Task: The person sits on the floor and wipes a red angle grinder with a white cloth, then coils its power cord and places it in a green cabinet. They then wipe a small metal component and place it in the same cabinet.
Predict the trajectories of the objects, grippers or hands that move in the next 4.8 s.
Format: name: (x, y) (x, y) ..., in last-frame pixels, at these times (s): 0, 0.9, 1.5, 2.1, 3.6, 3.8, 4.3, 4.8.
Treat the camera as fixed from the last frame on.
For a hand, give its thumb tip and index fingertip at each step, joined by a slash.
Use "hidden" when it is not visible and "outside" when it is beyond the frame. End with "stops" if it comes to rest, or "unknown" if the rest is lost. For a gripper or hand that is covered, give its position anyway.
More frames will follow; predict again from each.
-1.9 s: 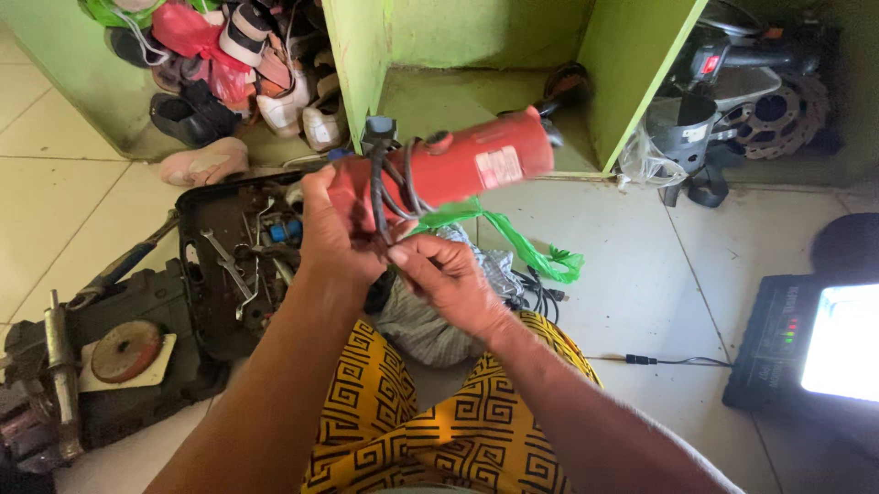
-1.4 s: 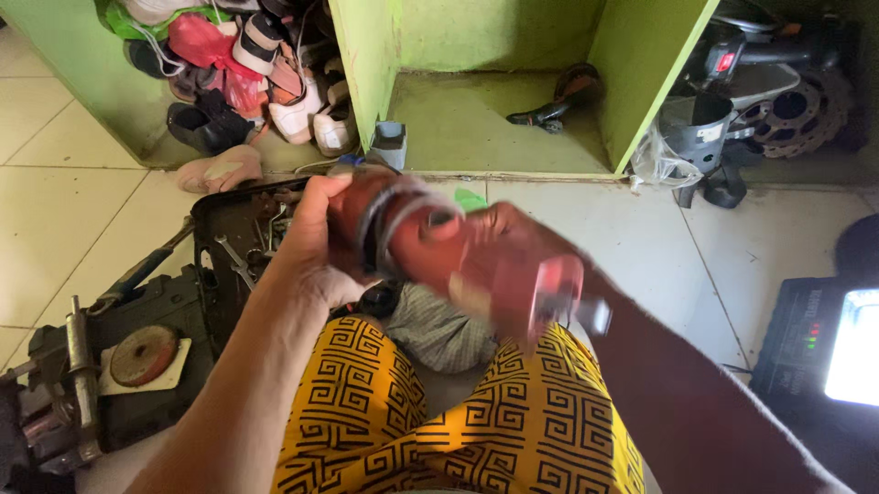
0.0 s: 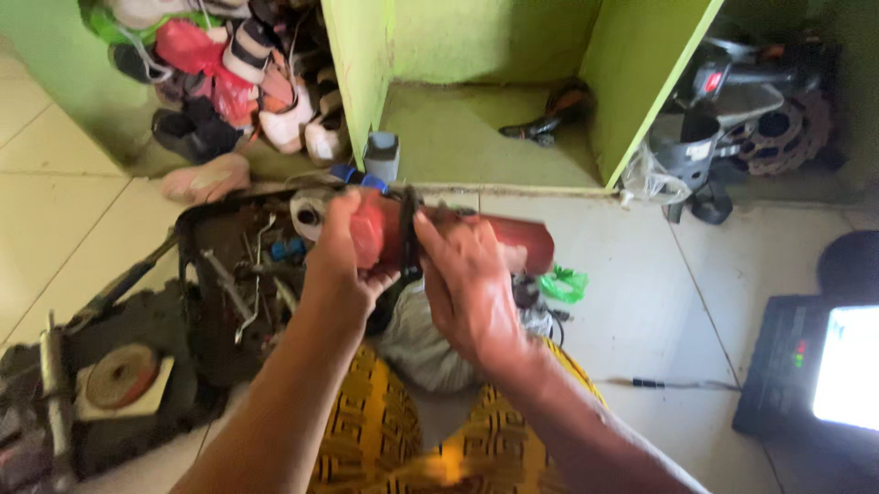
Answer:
red angle grinder: (412, 233) (466, 143) (513, 140) (526, 116) (511, 128) (521, 119) (522, 106) (519, 109)
left hand: (345, 198)/(367, 203) (439, 111)/(443, 128) (501, 131)/(461, 137) (537, 120)/(505, 124) (514, 137)/(499, 128) (523, 128)/(513, 127) (526, 114)/(514, 113) (522, 154)/(502, 134)
right hand: (432, 265)/(420, 215) (479, 181)/(486, 109) (500, 187)/(535, 161) (513, 135)/(539, 134) (512, 151)/(523, 148) (519, 137)/(527, 136) (519, 114)/(528, 111) (522, 105)/(529, 94)

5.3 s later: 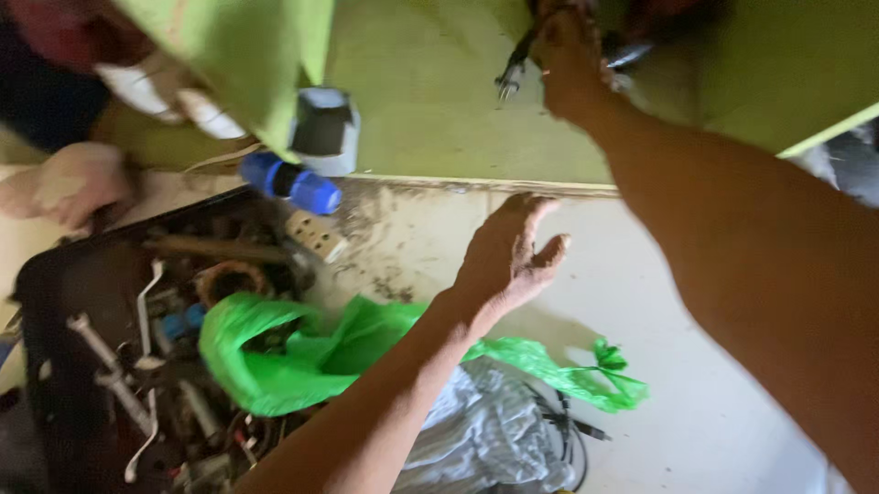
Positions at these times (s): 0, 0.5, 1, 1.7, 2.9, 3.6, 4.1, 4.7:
red angle grinder: (556, 11) (546, 63) (557, 86) (583, 137) stops
green plastic bag: (350, 346) (350, 346) (350, 346) (350, 346) (350, 346) (350, 346) (402, 345) outside
left hand: (563, 238)/(554, 202) (545, 110)/(546, 60) (568, 125)/(560, 90) (507, 338)/(512, 281) (400, 451)/(399, 411) (310, 412)/(250, 345) (323, 385)/(315, 373) outside
right hand: (547, 78)/(543, 41) (557, 95)/(551, 59) unknown

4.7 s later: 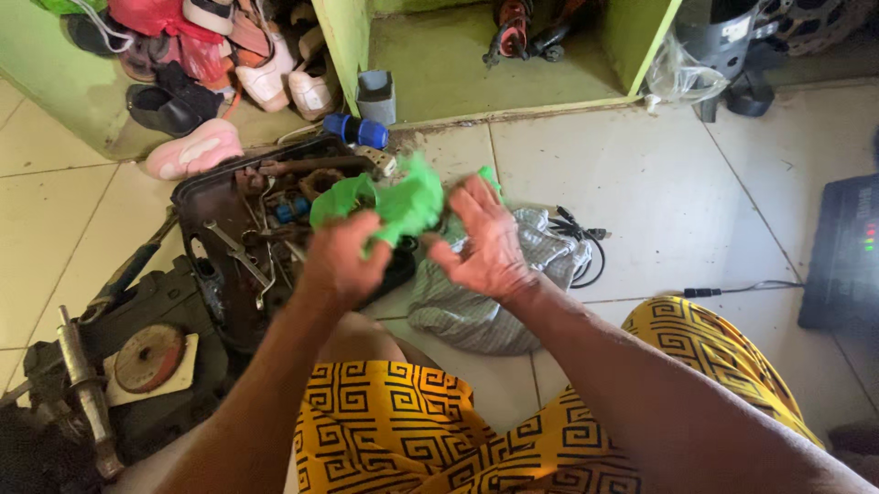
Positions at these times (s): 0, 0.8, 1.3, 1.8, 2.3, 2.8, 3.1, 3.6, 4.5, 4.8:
green plastic bag: (391, 203) (380, 241) (399, 255) (406, 269) (453, 286) (495, 338) (574, 309) (694, 290) (796, 354) (796, 354)
metal switch component with spring: hidden (349, 213) (371, 196) (370, 237) (429, 244) (415, 175) (411, 172) (411, 181) (425, 184) (413, 174)
blue thread tape roll: hidden hidden hidden (339, 249) (400, 255) (401, 207) (403, 205) (404, 214) (407, 199) (393, 194)
left hand: (377, 247)/(377, 239) (353, 246)/(325, 189) (381, 219)/(355, 186) (359, 256)/(369, 221) (425, 270)/(420, 213) (418, 191)/(391, 147) (414, 179)/(394, 150) (415, 182)/(395, 152) (414, 170)/(412, 159) (437, 204)/(387, 145)
right hand: (435, 242)/(441, 206) (401, 273)/(401, 247) (396, 211)/(415, 198) (414, 187)/(418, 185) (463, 189)/(462, 200) (451, 290)/(460, 237) (571, 277)/(578, 261) (713, 254)/(702, 282) (494, 274)/(512, 224) (483, 303)/(488, 245)

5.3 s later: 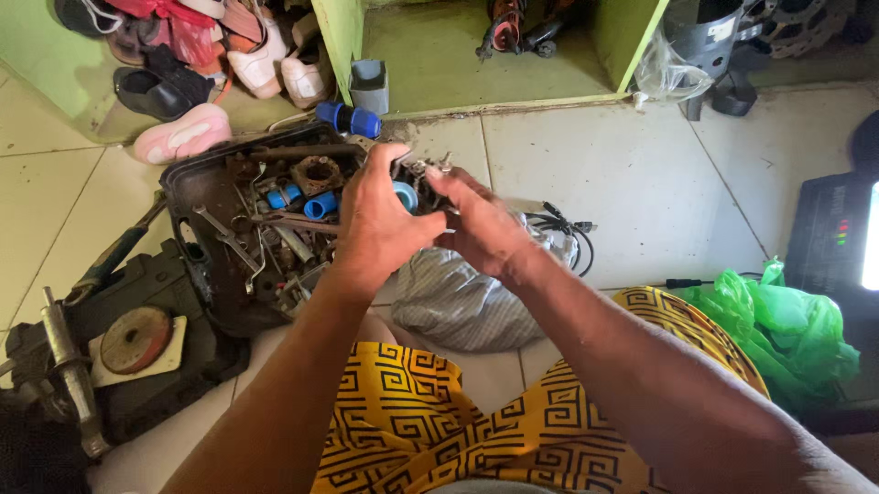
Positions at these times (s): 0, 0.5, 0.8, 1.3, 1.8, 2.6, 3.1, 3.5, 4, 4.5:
metal switch component with spring: (423, 185) (449, 173) (455, 172) (465, 175) (471, 191) (492, 187) (455, 201) (436, 199) (417, 204) (438, 205)
blue thread tape roll: (402, 196) (431, 181) (445, 185) (451, 188) (438, 189) (347, 214) (356, 208) stops
white checked cloth: (470, 288) (470, 288) (470, 288) (470, 288) (470, 288) (470, 288) (470, 288) (484, 279) (479, 172) (483, 164)
left hand: (442, 212)/(402, 146) (436, 196)/(404, 153) (442, 203)/(418, 156) (452, 203)/(432, 182) (450, 197)/(428, 179) (344, 208)/(320, 214) (421, 152)/(473, 177) (387, 170)/(449, 171) (382, 170)/(419, 166) (406, 160)/(440, 164)
right hand: (445, 172)/(423, 181) (475, 150)/(453, 159) (482, 149)/(460, 153) (488, 151)/(465, 154) (495, 161)/(474, 167) (526, 158)/(507, 165) (492, 155)/(471, 168) (489, 238)/(499, 204) (494, 178)/(497, 165) (480, 172)/(484, 159)

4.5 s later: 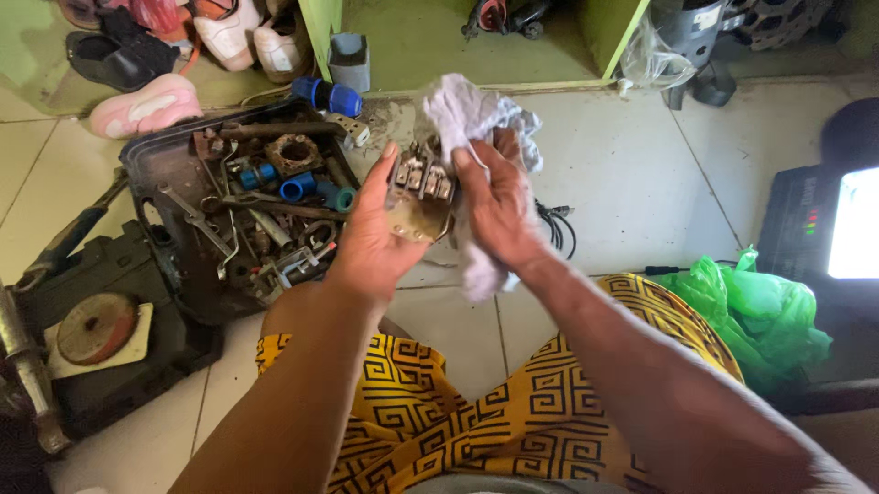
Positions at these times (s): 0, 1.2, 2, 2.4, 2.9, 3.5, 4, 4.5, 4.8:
metal switch component with spring: (420, 192) (387, 179) (421, 181) (445, 189) (400, 176) (397, 166) (426, 170) (435, 126) (430, 116)
white checked cloth: (478, 151) (446, 111) (477, 160) (477, 134) (441, 114) (497, 261) (460, 315) (451, 195) (440, 170)
left hand: (387, 144)/(423, 149) (365, 141)/(396, 129) (376, 141)/(400, 147) (428, 156)/(432, 163) (385, 133)/(385, 132) (346, 145)/(345, 147) (383, 152)/(386, 152) (415, 113)/(417, 121) (413, 100)/(411, 114)
right hand: (465, 159)/(468, 145) (478, 168)/(459, 114) (505, 180)/(491, 122) (507, 166)/(488, 123) (458, 188)/(426, 149) (504, 204)/(478, 173) (470, 158)/(442, 187) (465, 125)/(450, 136) (452, 119)/(446, 134)

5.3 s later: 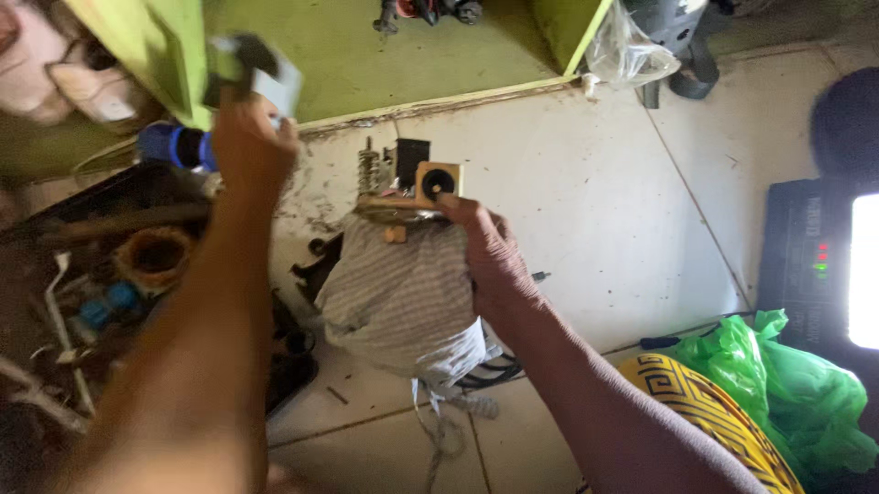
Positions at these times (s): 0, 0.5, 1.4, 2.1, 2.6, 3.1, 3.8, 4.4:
metal switch component with spring: (409, 185) (399, 274) (441, 366) (409, 386) (388, 310) (361, 352) (385, 317) (411, 393)
white checked cloth: (405, 302) (421, 406) outside outside (477, 395) (482, 358) outside outside
gray plastic cover: (255, 80) (293, 296) (327, 395) (367, 491) (392, 473) (376, 446) (372, 413) outside
left hand: (303, 149)/(284, 142) (334, 317)/(332, 297) (327, 419)/(313, 403) (360, 485)/(361, 454) (382, 445)/(360, 430) (346, 437)/(317, 434) (365, 398)/(334, 397) (367, 454)/(315, 424)
right hand: (456, 199)/(432, 203) (448, 281)/(427, 275) (488, 371)/(464, 371) (448, 410)/(443, 336) (445, 306)/(445, 281) (524, 222)/(507, 212) (356, 462)/(430, 255) outside/(442, 314)

